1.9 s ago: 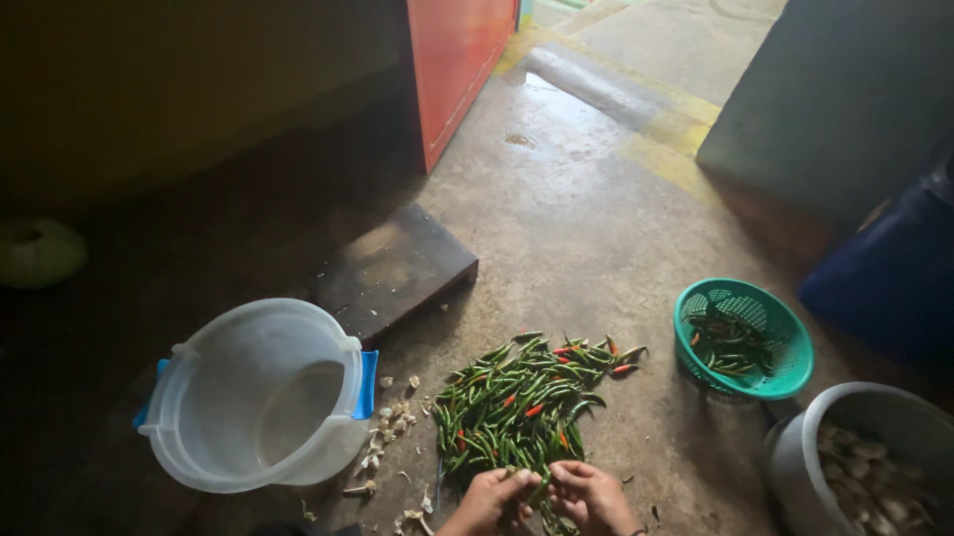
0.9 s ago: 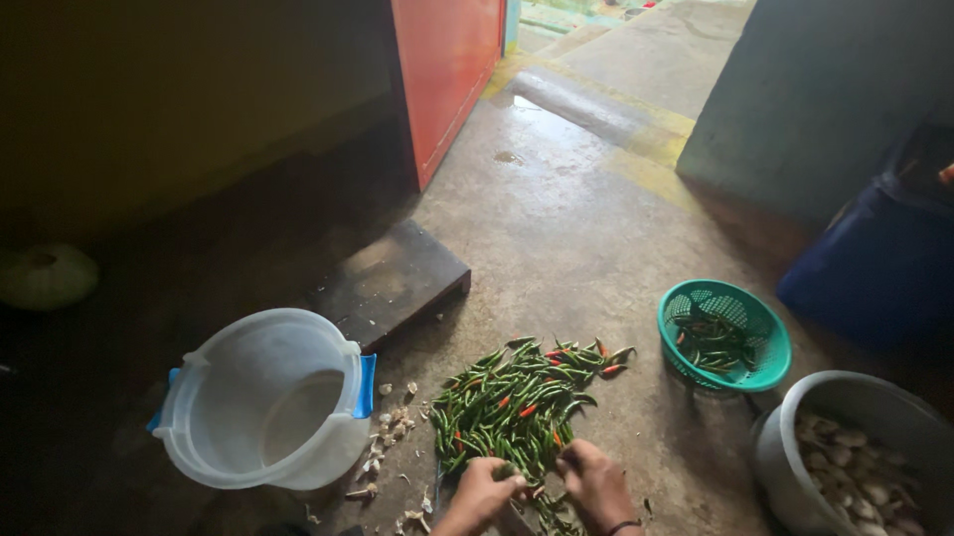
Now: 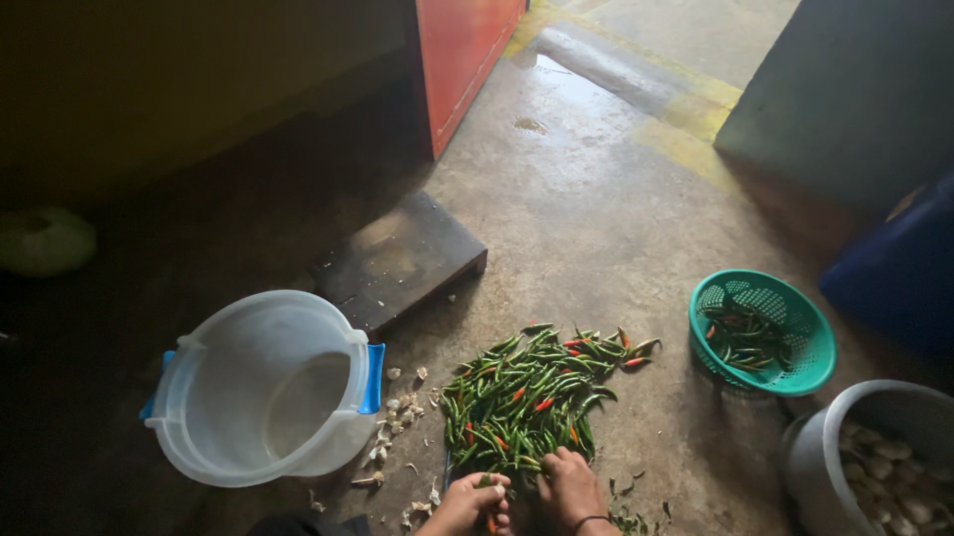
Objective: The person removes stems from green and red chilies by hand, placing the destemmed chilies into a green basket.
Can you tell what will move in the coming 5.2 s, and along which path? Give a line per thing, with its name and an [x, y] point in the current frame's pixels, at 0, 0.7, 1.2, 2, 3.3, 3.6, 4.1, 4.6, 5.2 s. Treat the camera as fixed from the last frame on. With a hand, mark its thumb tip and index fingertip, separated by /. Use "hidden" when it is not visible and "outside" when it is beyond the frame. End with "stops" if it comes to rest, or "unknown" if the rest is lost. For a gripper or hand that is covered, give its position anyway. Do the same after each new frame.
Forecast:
handful of chilies: [489, 506] [523, 487] [523, 489] [531, 494] [547, 500] [531, 496] [533, 514] [540, 500] [548, 485]
left hand: [500, 490]/[504, 483] [539, 475]/[544, 466] [549, 483]/[547, 491] [547, 486]/[554, 488] [564, 498]/[569, 502] [554, 498]/[550, 511] [552, 526]/[562, 530] [562, 503]/[559, 511] [553, 488]/[561, 488]
right hand: [540, 478]/[547, 470] [555, 486]/[546, 489] [547, 499]/[544, 499] [562, 475]/[556, 477] [586, 468]/[574, 468] [578, 470]/[575, 472] [554, 488]/[552, 497] [555, 474]/[569, 485] [596, 454]/[596, 471]

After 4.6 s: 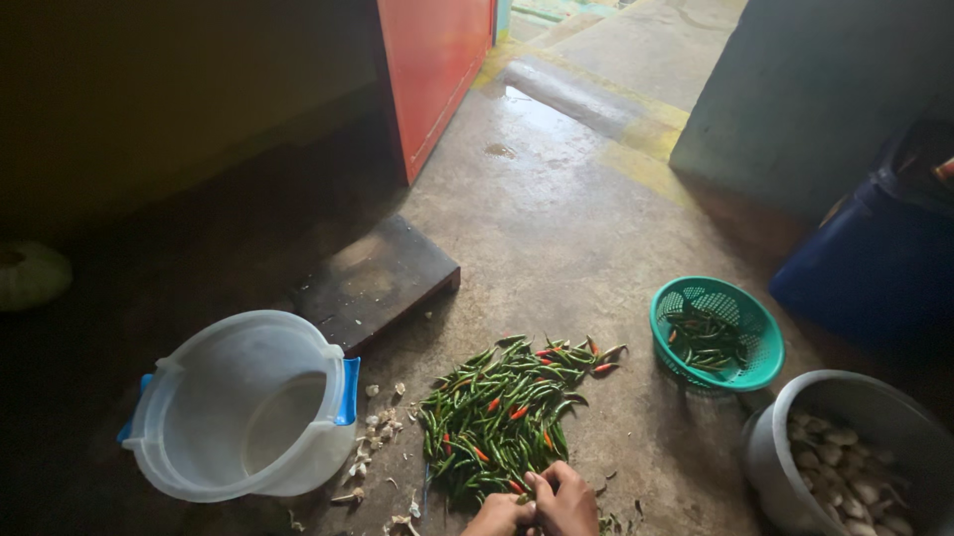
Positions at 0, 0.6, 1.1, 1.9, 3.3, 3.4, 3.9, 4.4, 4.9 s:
handful of chilies: [514, 499] [522, 484] [509, 488] [536, 484] hidden hidden hidden hidden hidden
left hand: [539, 504]/[537, 513] [526, 486]/[534, 486] [519, 468]/[523, 473] [522, 442]/[542, 444] [531, 456]/[523, 434] [554, 475]/[539, 446] [548, 482]/[549, 471] [449, 448]/[454, 441] [461, 451]/[468, 448]
right hand: [530, 475]/[543, 485] [565, 451]/[566, 467] [569, 462]/[559, 465] [564, 448]/[535, 445] [574, 431]/[559, 439] [596, 455]/[581, 432] [549, 464]/[538, 448] [522, 471]/[516, 489] [526, 481]/[521, 493]

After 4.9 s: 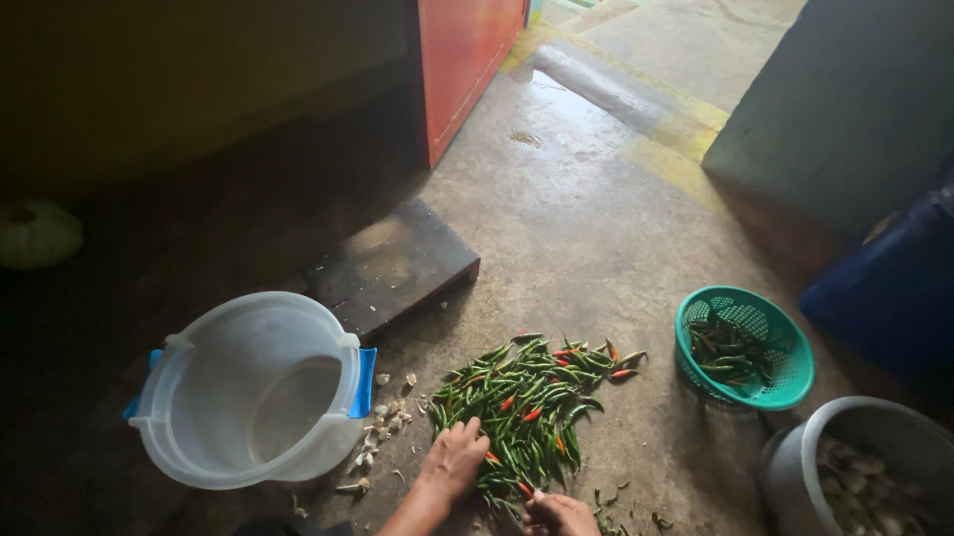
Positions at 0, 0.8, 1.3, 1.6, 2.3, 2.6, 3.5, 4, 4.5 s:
green chili: hidden [520, 486] [525, 508] [517, 501] [514, 515] [534, 491] [549, 519] [536, 512] hidden
left hand: [471, 453]/[477, 451] [509, 494]/[522, 491] [522, 502]/[524, 508] [514, 496]/[517, 500] [515, 521]/[516, 470] [529, 496]/[536, 496] [539, 506]/[544, 512] [526, 503]/[534, 492] [517, 493]/[514, 476]
right hand: [534, 489]/[528, 501] [539, 481]/[530, 481] [539, 497]/[547, 499] [556, 498]/[563, 490] [531, 511]/[529, 508] [550, 485]/[546, 484] [563, 494]/[546, 496] [559, 498]/[555, 482] [661, 437]/[658, 425]

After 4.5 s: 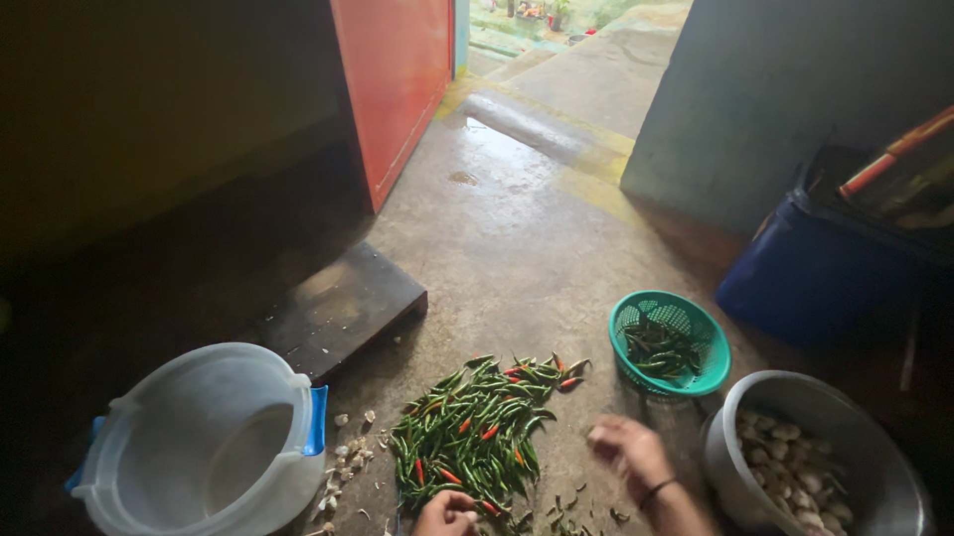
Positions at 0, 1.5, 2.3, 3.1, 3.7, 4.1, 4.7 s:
handful of green chilies: hidden hidden [482, 496] [473, 511] [494, 515] [499, 507] [477, 510]
left hand: [479, 509]/[475, 494] [467, 506]/[466, 502] [480, 487]/[485, 474] [476, 500]/[485, 488] [493, 532]/[500, 516] [494, 516]/[500, 511] [479, 496]/[484, 490]
right hand: [601, 432]/[598, 422] [516, 461]/[525, 455] [474, 505]/[474, 492] [491, 517]/[495, 509] [517, 495]/[512, 496] [534, 487]/[527, 495] [498, 495]/[493, 494]

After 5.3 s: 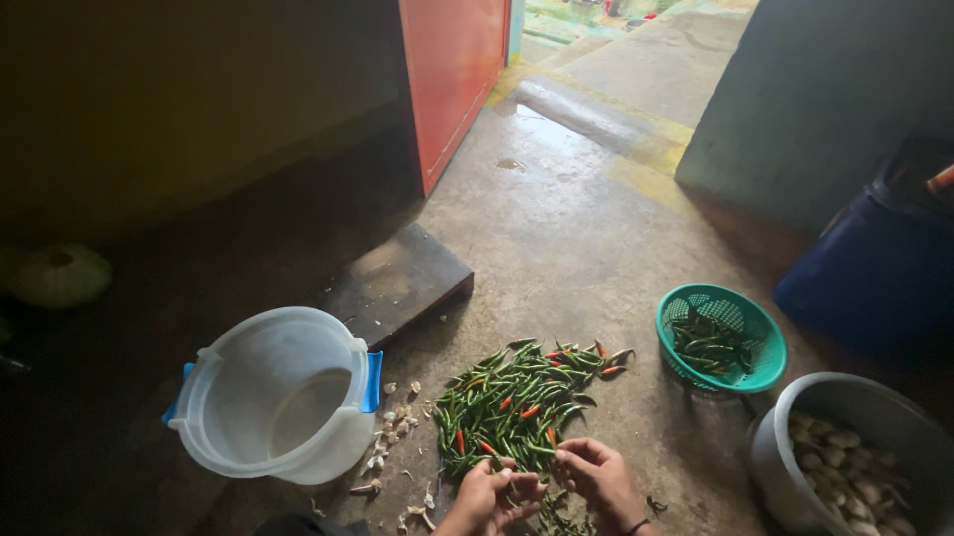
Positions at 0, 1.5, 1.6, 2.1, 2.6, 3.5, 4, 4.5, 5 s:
handful of green chilies: [505, 484] [537, 477] [530, 478] [504, 464] [511, 466] [486, 477] [500, 471] [520, 506] [524, 505]
left hand: [507, 468]/[512, 462] [527, 489]/[534, 472] [523, 489]/[527, 471] [500, 451]/[509, 443] [500, 451]/[510, 446] [478, 445]/[493, 451] [512, 463]/[514, 463] [521, 501]/[528, 503] [537, 500]/[540, 494]
right hand: [562, 454]/[559, 452] [562, 472]/[558, 470] [564, 469]/[561, 468] [530, 478]/[526, 476] [523, 477]/[516, 477] [566, 437]/[568, 427] [544, 460]/[543, 463] [537, 494]/[530, 491] [547, 483]/[548, 480]

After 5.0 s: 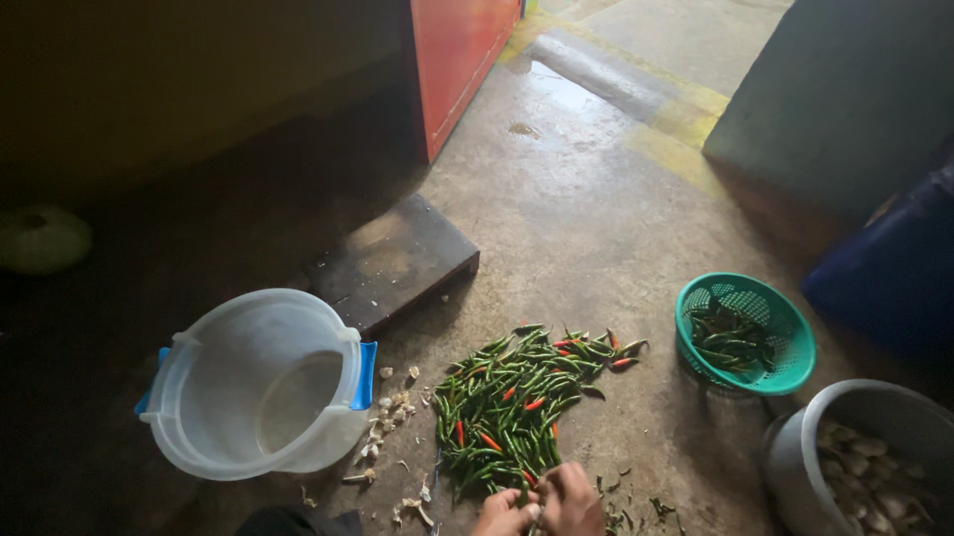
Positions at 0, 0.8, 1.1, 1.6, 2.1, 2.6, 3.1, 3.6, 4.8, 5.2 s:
handful of green chilies: [523, 503] [512, 495] [521, 496] [494, 491] [508, 474] [520, 484] [489, 467] [486, 460] [469, 482] [488, 475]
left hand: [538, 500]/[541, 492] [514, 499]/[517, 472] [521, 504]/[511, 495] [497, 474]/[504, 489] [503, 477]/[505, 457] [524, 467]/[527, 481] [503, 449]/[500, 454] [508, 458]/[504, 456] [478, 476]/[481, 471] [505, 480]/[505, 478]
right hand: [549, 484]/[551, 481] [528, 502]/[527, 483] [537, 493]/[546, 485] [524, 454]/[534, 460] [519, 482]/[522, 471] [571, 449]/[570, 451] [565, 428]/[558, 413] [561, 449]/[565, 440] [508, 469]/[505, 460] [526, 455]/[525, 453]

